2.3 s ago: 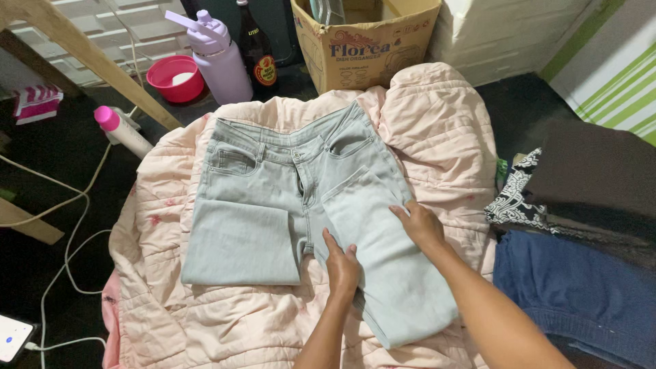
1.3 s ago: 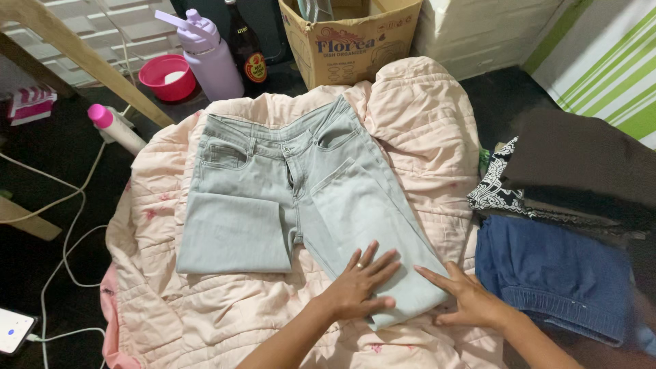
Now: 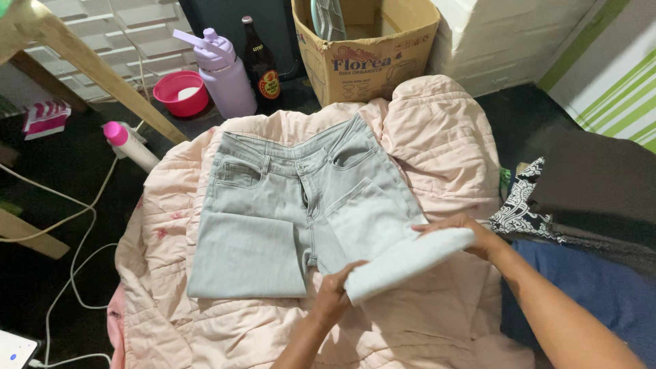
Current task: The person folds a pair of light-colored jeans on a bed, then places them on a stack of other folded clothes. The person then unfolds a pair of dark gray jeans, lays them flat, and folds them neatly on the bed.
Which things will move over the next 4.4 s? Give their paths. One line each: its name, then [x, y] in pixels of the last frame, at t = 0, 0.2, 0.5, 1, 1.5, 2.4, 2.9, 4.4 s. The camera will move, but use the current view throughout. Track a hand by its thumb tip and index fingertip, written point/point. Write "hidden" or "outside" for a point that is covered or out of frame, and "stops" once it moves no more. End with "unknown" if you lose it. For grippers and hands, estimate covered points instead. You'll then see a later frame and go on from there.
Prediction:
light blue jeans with yellow patch: [313, 213] [308, 206] [305, 205] [305, 205] [308, 206] [310, 208] [327, 256] [320, 267]
left hand: [361, 287]/[363, 266] [344, 254]/[339, 265] [340, 245]/[336, 251] [342, 243]/[316, 223] [371, 250]/[359, 222] [219, 229]/[196, 244] [229, 294]/[206, 294] [380, 278]/[345, 245]
right hand: [439, 241]/[429, 238] [407, 212]/[415, 220] [404, 207]/[416, 211] [405, 205]/[418, 184] [365, 218]/[373, 187] [395, 190]/[411, 181] [424, 229]/[431, 218] [424, 232]/[432, 208]

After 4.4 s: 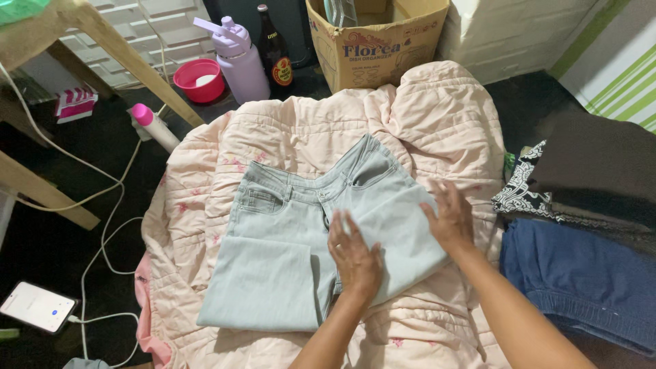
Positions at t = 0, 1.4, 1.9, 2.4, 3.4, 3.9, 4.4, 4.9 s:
light blue jeans with yellow patch: [323, 238] [287, 241] [260, 245] [262, 250] [254, 257] [237, 254] [277, 270] [278, 244]
left hand: [378, 246]/[345, 215] [341, 225]/[341, 208] [240, 283]/[254, 267] [241, 300]/[249, 291] [216, 304]/[217, 304] [179, 295]/[183, 282] [217, 307]/[224, 297] [204, 284]/[204, 272]
right hand: [420, 207]/[429, 184] [375, 190]/[371, 178] [271, 259]/[272, 234] [295, 238]/[304, 218] [289, 230]/[285, 229] [289, 199]/[283, 193] [339, 233]/[335, 227] [364, 214]/[345, 202]

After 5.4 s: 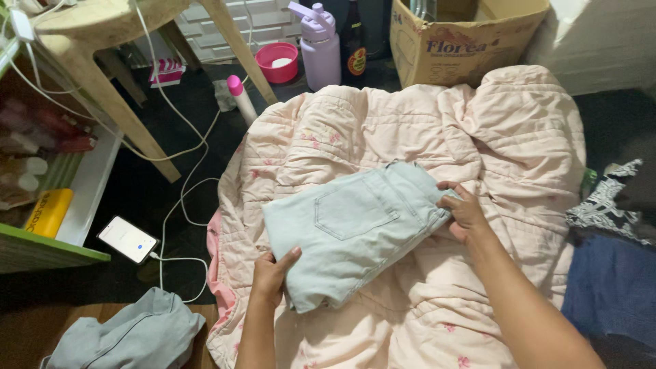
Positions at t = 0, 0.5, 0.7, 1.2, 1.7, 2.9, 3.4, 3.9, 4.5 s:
light blue jeans with yellow patch: [354, 233] [388, 253] [388, 256] [390, 256] [390, 256] [398, 258] [389, 258] [390, 259] [363, 253]
left hand: [299, 250]/[297, 245] [326, 266]/[323, 263] [312, 237]/[304, 255] [326, 241]/[327, 247] [324, 246]/[330, 251] [399, 274]/[369, 238] [318, 216]/[308, 210] [313, 228]/[313, 238] [289, 247]/[281, 255]
right hand: [438, 202]/[438, 186] [482, 262]/[478, 243] [481, 209]/[483, 198] [437, 191]/[442, 180] [454, 225]/[445, 214] [399, 262]/[406, 232] [448, 245]/[474, 218] [463, 244]/[486, 231] [442, 233]/[445, 231]

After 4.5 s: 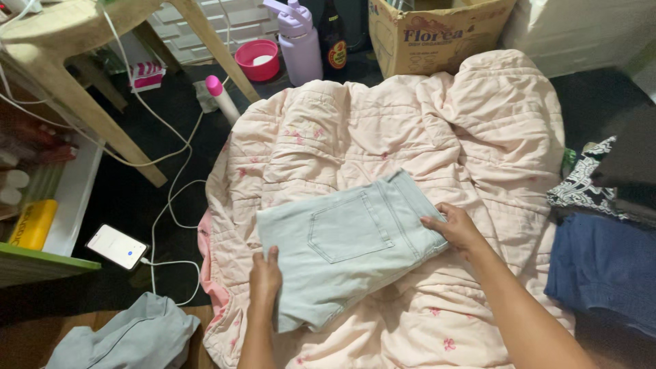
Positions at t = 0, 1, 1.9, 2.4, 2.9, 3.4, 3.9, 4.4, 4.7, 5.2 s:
light blue jeans with yellow patch: [346, 246] [340, 239] [347, 241] [349, 236] [296, 265] [297, 261] [301, 266] stops
left hand: [273, 246]/[265, 255] [379, 271]/[375, 225] [376, 277]/[354, 249] [350, 253]/[337, 226] [233, 254]/[271, 240] [270, 257]/[278, 251] [282, 267]/[251, 241] [312, 244]/[292, 223] [307, 242]/[288, 221] [278, 244]/[257, 262]
right hand: [422, 221]/[425, 219] [380, 205]/[366, 215] [391, 217]/[372, 217] [393, 214]/[372, 209] [290, 280]/[282, 244] [338, 305]/[309, 269] [345, 292]/[315, 278] [344, 313]/[314, 290] [307, 251]/[302, 223] [317, 252]/[324, 224]

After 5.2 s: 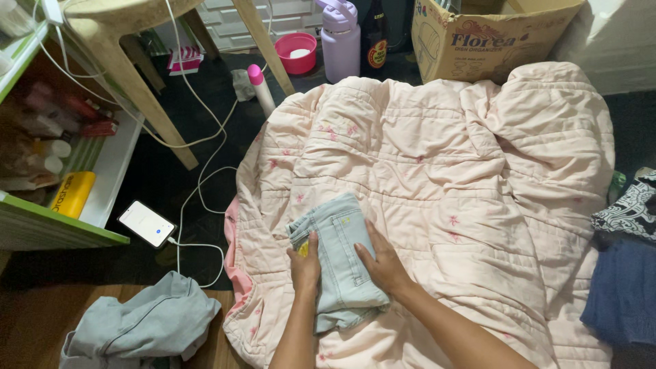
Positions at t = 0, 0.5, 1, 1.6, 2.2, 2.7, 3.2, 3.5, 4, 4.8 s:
light blue jeans with yellow patch: [338, 259] [346, 259] [348, 249] [353, 249] [353, 250] [369, 253] [445, 216] [531, 233] outside outside
left hand: [315, 235]/[291, 249] [311, 230]/[319, 231] [323, 259]/[318, 257] [346, 229]/[338, 213] [327, 235]/[306, 242] [328, 250]/[335, 251] [402, 235]/[408, 218] [498, 249]/[501, 233] outside/[650, 302] outside
right hand: [357, 247]/[366, 220] [381, 270]/[376, 264] [387, 217]/[379, 196] [338, 276]/[330, 244] [389, 251]/[410, 234] [418, 258]/[410, 253] [596, 248]/[530, 223] [636, 285]/[612, 250] outside outside

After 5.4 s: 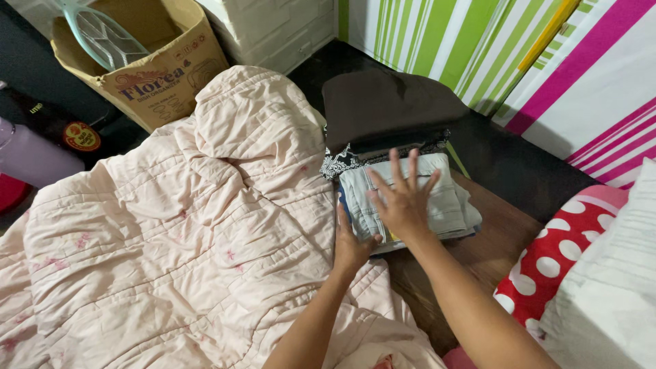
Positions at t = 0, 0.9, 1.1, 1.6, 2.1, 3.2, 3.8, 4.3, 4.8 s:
light blue jeans with yellow patch: [408, 200] [379, 203] stops
left hand: [380, 236]/[339, 204] [343, 252]/[324, 213] [299, 255]/[268, 220] [144, 347]/[47, 357] outside outside outside outside [78, 361]/[65, 343]
right hand: [373, 192]/[372, 170] [360, 199]/[359, 173] [330, 215]/[326, 186] [148, 346]/[101, 335] outside outside outside [55, 299]/[48, 295] [137, 265]/[117, 267]

